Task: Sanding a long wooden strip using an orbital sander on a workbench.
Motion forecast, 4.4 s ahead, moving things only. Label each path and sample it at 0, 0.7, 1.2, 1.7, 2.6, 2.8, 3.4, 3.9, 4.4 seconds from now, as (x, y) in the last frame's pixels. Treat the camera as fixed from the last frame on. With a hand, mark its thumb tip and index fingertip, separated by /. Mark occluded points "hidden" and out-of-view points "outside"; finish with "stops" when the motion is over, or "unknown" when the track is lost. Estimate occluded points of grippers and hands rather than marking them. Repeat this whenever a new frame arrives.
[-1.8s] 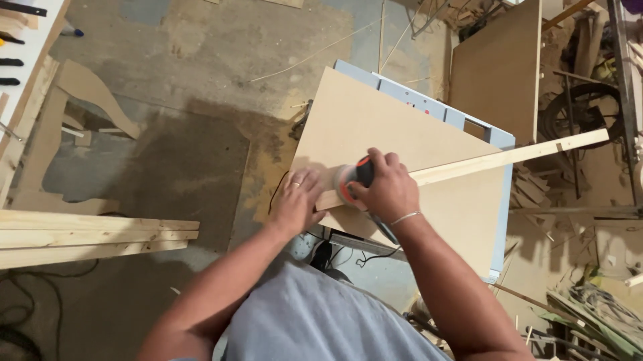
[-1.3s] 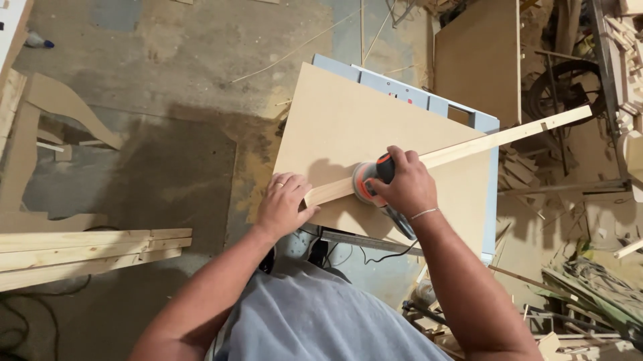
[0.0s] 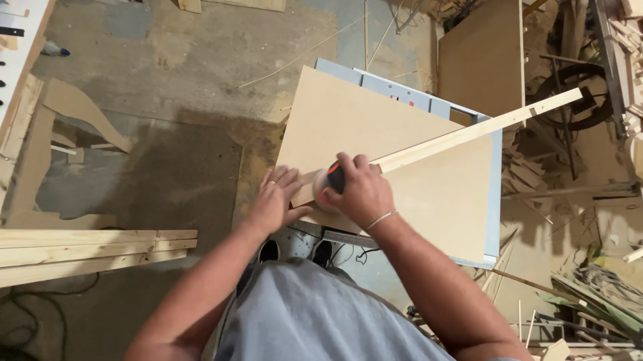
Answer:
orange and grey orbital sander: (333, 185) (379, 168) (382, 172) (385, 178) (386, 184) (396, 187) (444, 192) (431, 191) (383, 181)
long notched wooden strip: (432, 147) (440, 150) (442, 155) (429, 188) (421, 202) (422, 198) (415, 193) (413, 192) (419, 190)
left hand: (312, 213)/(303, 186) (322, 195)/(319, 189) (332, 189)/(325, 186) (305, 193)/(292, 175) (341, 196)/(332, 177) (334, 196)/(331, 177) (338, 197)/(330, 174) (336, 196)/(331, 172) (333, 194)/(330, 173)
right hand: (329, 194)/(340, 157) (376, 167)/(392, 136) (378, 174)/(396, 143) (384, 189)/(394, 154) (379, 191)/(393, 163) (394, 193)/(406, 167) (445, 197)/(461, 173) (426, 196)/(445, 173) (375, 189)/(388, 160)

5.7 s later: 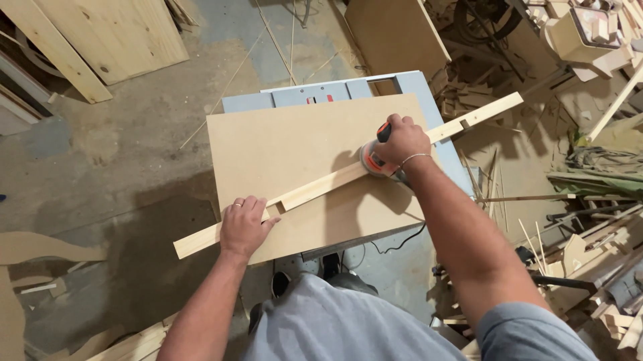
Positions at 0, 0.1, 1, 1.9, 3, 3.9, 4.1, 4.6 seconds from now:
orange and grey orbital sander: (380, 152) (376, 155) (371, 170) (370, 175) (408, 164) (380, 170) (395, 169) (428, 159)
long notched wooden strip: (352, 172) (351, 173) (350, 181) (346, 184) (351, 186) (344, 187) (336, 193) (329, 198)
left hand: (281, 219)/(263, 204) (279, 220)/(263, 203) (269, 222)/(253, 206) (266, 224)/(252, 207) (283, 231)/(266, 205) (316, 209)/(302, 192) (306, 216)/(295, 197) (298, 221)/(282, 205)
right hand: (378, 148)/(391, 125) (373, 150)/(385, 126) (373, 174)/(380, 143) (369, 178)/(376, 149) (411, 160)/(416, 137) (375, 172)/(383, 147) (393, 165)/(401, 147) (434, 157)/(440, 133)

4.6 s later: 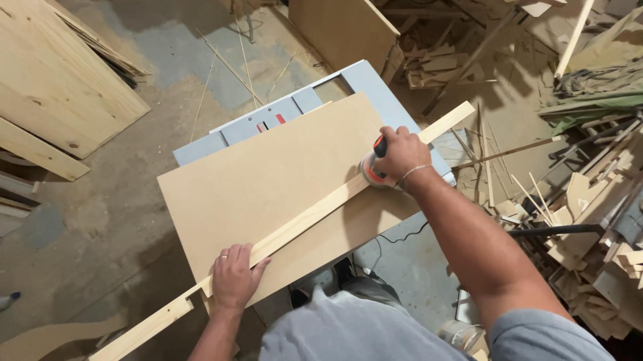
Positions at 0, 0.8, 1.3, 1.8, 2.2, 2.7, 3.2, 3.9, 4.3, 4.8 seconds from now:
orange and grey orbital sander: (378, 163) (297, 216) (330, 197) (379, 175) (387, 164) (388, 160) (391, 159) (386, 156) (382, 154) (381, 153)
long notched wooden strip: (295, 227) (282, 231) (280, 237) (279, 238) (276, 237) (275, 238) (274, 238) (268, 239) stops
left hand: (270, 260)/(250, 248) (262, 259)/(241, 249) (257, 268)/(234, 256) (257, 269)/(235, 255) (257, 267)/(234, 255) (255, 267)/(232, 255) (255, 266)/(232, 257) (252, 266)/(229, 256) stops
right hand: (381, 160)/(383, 133) (291, 224)/(291, 198) (319, 196)/(329, 176) (382, 171)/(384, 145) (391, 160)/(394, 139) (393, 154)/(392, 129) (398, 154)/(395, 126) (393, 152)/(390, 123) (388, 150)/(386, 124) (385, 149)/(384, 121)

